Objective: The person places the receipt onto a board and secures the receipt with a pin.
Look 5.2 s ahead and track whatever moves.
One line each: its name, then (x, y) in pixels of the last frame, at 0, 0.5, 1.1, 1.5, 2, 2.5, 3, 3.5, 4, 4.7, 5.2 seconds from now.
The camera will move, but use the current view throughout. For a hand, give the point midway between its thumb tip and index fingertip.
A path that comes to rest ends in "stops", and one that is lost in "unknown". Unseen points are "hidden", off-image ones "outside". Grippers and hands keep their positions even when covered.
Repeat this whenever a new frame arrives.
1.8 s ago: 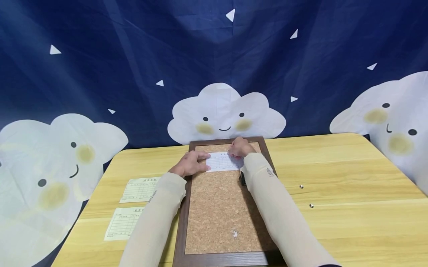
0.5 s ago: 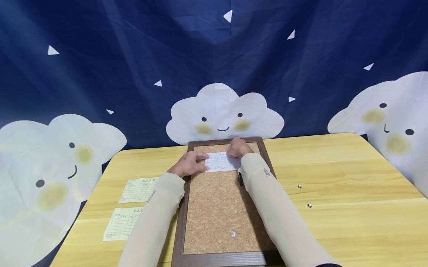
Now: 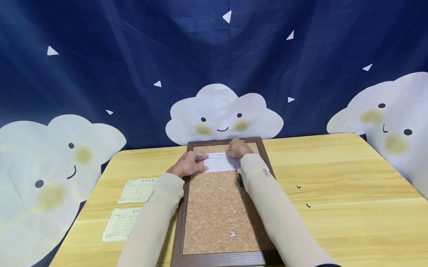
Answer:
right hand: (229, 154) (230, 155) (230, 154) (228, 155) (231, 154) (235, 153) (236, 154) (243, 153) (251, 154) (259, 155) (263, 162)

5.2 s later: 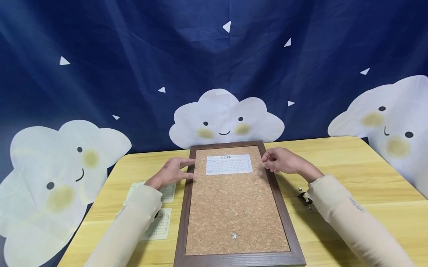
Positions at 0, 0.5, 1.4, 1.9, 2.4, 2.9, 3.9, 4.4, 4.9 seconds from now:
left hand: (194, 169) (190, 171) (182, 173) (173, 175) (166, 175) (159, 175) (144, 183) (136, 185) (133, 189)
right hand: (263, 165) (268, 170) (275, 179) (276, 184) (275, 189) (275, 192) stops

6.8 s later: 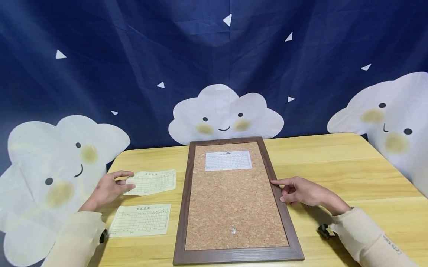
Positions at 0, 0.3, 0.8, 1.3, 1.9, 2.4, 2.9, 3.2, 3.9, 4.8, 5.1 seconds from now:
pale yellow paper receipt: (150, 183) (149, 183) (150, 182) (152, 180) (154, 176) (152, 173) (154, 170) (156, 168) (162, 168) (172, 168) (176, 169)
left hand: (132, 181) (132, 180) (133, 178) (134, 175) (134, 171) (132, 168) (134, 164) (136, 163) (141, 161) (151, 161) (155, 161)

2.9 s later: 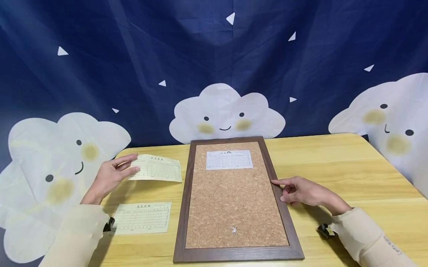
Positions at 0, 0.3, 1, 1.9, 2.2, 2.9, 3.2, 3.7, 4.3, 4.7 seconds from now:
pale yellow paper receipt: (155, 168) (157, 166) (163, 166) (173, 167) (177, 167) (185, 170) (188, 170) (194, 171) (202, 172) (206, 172)
left hand: (135, 162) (136, 161) (142, 160) (151, 159) (156, 159) (164, 161) (167, 162) (174, 163) (182, 164) (186, 164)

